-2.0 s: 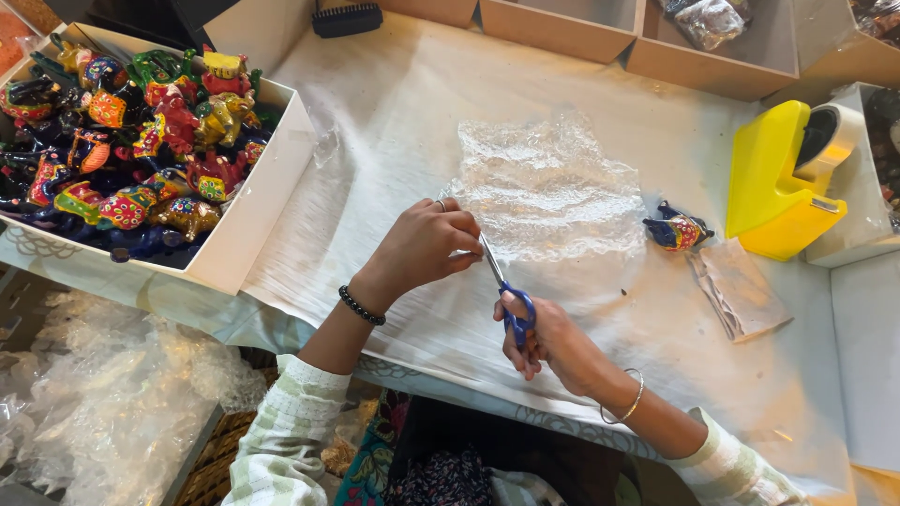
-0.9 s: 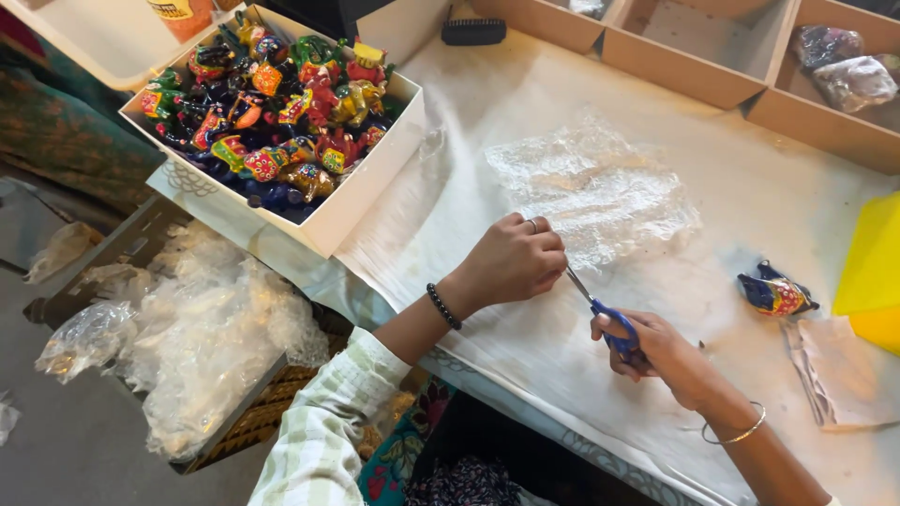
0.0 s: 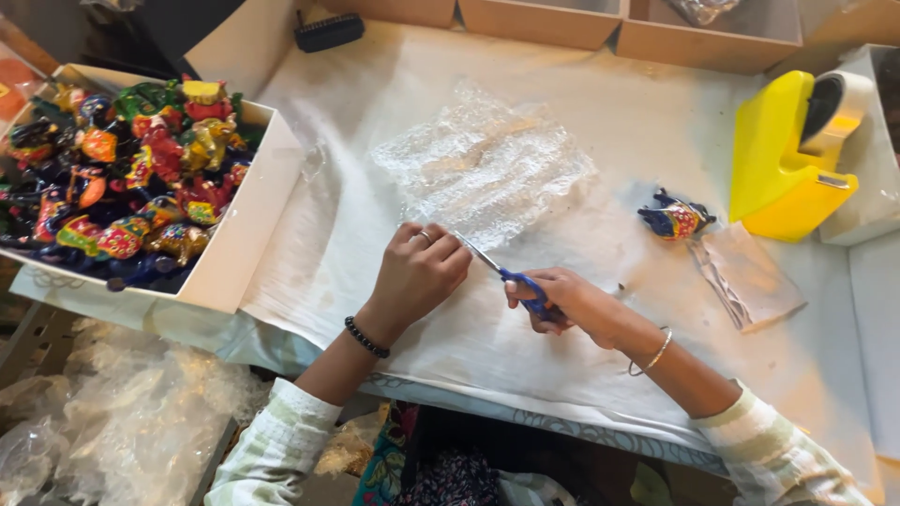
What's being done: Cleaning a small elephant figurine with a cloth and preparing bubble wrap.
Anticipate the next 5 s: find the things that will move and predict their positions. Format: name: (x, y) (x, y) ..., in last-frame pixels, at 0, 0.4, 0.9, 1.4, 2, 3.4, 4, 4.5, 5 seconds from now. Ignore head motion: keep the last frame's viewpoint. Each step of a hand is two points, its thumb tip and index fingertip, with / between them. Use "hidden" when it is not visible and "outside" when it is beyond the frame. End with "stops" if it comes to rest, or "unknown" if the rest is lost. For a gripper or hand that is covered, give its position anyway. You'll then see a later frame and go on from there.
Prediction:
blue-handled scissors: (512, 278) (514, 284) (505, 274) (506, 273) (540, 283) (806, 322) stops
clear bubble wrap sheet: (482, 169) (485, 171) (480, 171) (488, 166) (490, 162) (556, 176) stops
small bubble wrap scrap: hidden hidden hidden hidden (463, 247) (563, 268) (396, 239) (343, 198) (295, 160)
left hand: (462, 258)/(458, 260) (462, 259)/(455, 263) (461, 259)/(454, 265) (459, 261)/(463, 259) (462, 260)/(451, 256) (568, 259)/(569, 250) (403, 228)/(405, 224) (258, 104)/(260, 95) (247, 89)/(263, 86)
right hand: (511, 282)/(516, 309) (519, 292)/(511, 305) (507, 279)/(513, 305) (511, 276)/(512, 298) (546, 283)/(546, 314) (561, 280)/(565, 219) (557, 271)/(556, 213) stops

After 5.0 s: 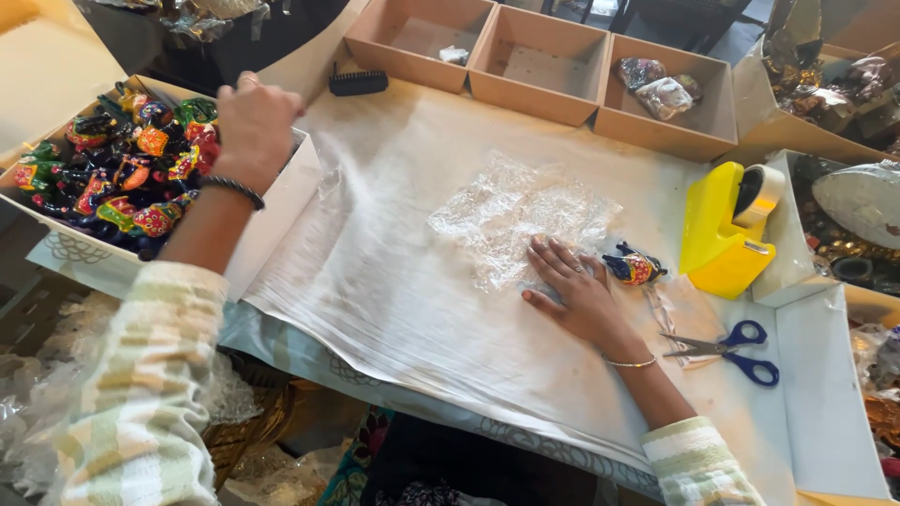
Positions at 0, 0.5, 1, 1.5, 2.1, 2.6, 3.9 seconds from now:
blue-handled scissors: (724, 350) (724, 350) (724, 350) (720, 349) (739, 417) (637, 422) (527, 278)
small bubble wrap scrap: (321, 175) (289, 145) stops
left hand: (291, 123)/(303, 123) (513, 254)/(520, 221) (482, 239)/(482, 212) (491, 309)/(493, 288) (479, 279)/(480, 279) (469, 278)/(474, 278) (468, 283)/(476, 274)
right hand: (527, 297)/(530, 251) (531, 297)/(534, 251) (601, 269)/(597, 256) (716, 323)/(726, 298) (774, 416)/(749, 391) (655, 422)/(621, 386) (539, 291)/(531, 308)

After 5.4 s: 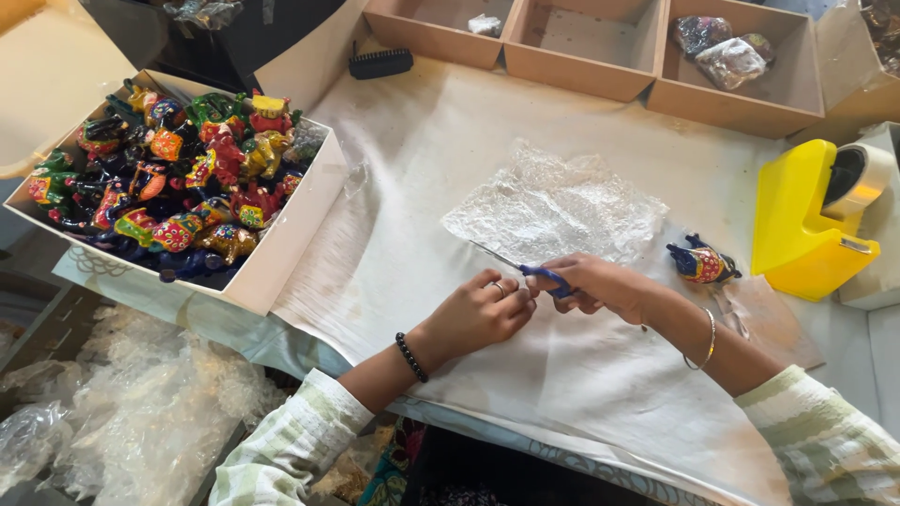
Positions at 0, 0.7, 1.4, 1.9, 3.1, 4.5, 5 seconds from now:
blue-handled scissors: (529, 271) (531, 276) (533, 277) (530, 279) (542, 311) (613, 292) (655, 261)
clear bubble wrap sheet: (555, 211) (558, 205) (558, 205) (558, 205) (578, 211) (569, 201) (497, 205)
left hand: (518, 308)/(522, 301) (519, 343)/(527, 338) (315, 119)/(307, 119) (325, 134)/(310, 125) (523, 231)/(540, 212) (533, 232)/(546, 218) (551, 242)/(541, 230)
right hand: (539, 275)/(534, 293) (542, 291)/(525, 290) (544, 290)/(532, 295) (537, 294)/(531, 302) (559, 337)/(565, 308) (614, 310)/(599, 297) (652, 264)/(635, 265)

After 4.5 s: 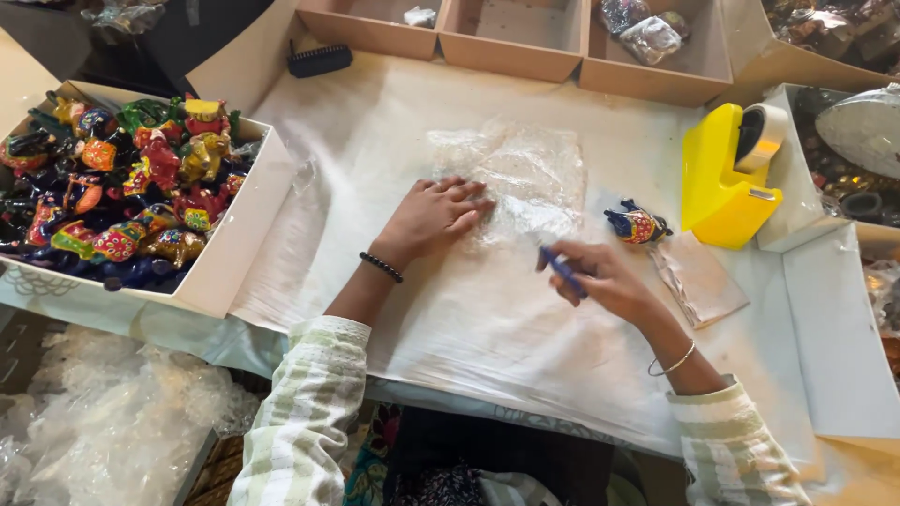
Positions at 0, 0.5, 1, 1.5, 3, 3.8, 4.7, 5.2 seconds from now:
blue-handled scissors: (554, 263) (589, 229) (572, 237) (547, 256) stops
clear bubble wrap sheet: (509, 183) (441, 193) (438, 196) (440, 189) (447, 190) (447, 189) (448, 184) (449, 179)
left hand: (476, 214)/(489, 201) (495, 223)/(485, 212) (514, 249)/(501, 197) (501, 214)/(508, 181) (510, 227)/(529, 193) (506, 226)/(524, 189) (505, 228)/(530, 195) (505, 230)/(531, 198)
right hand: (556, 278)/(543, 269) (585, 231)/(572, 235) (570, 242)/(560, 255) (545, 260)/(539, 275) (527, 262)/(520, 279) (547, 256)/(532, 273) (537, 257)/(523, 275) (538, 256)/(524, 274)

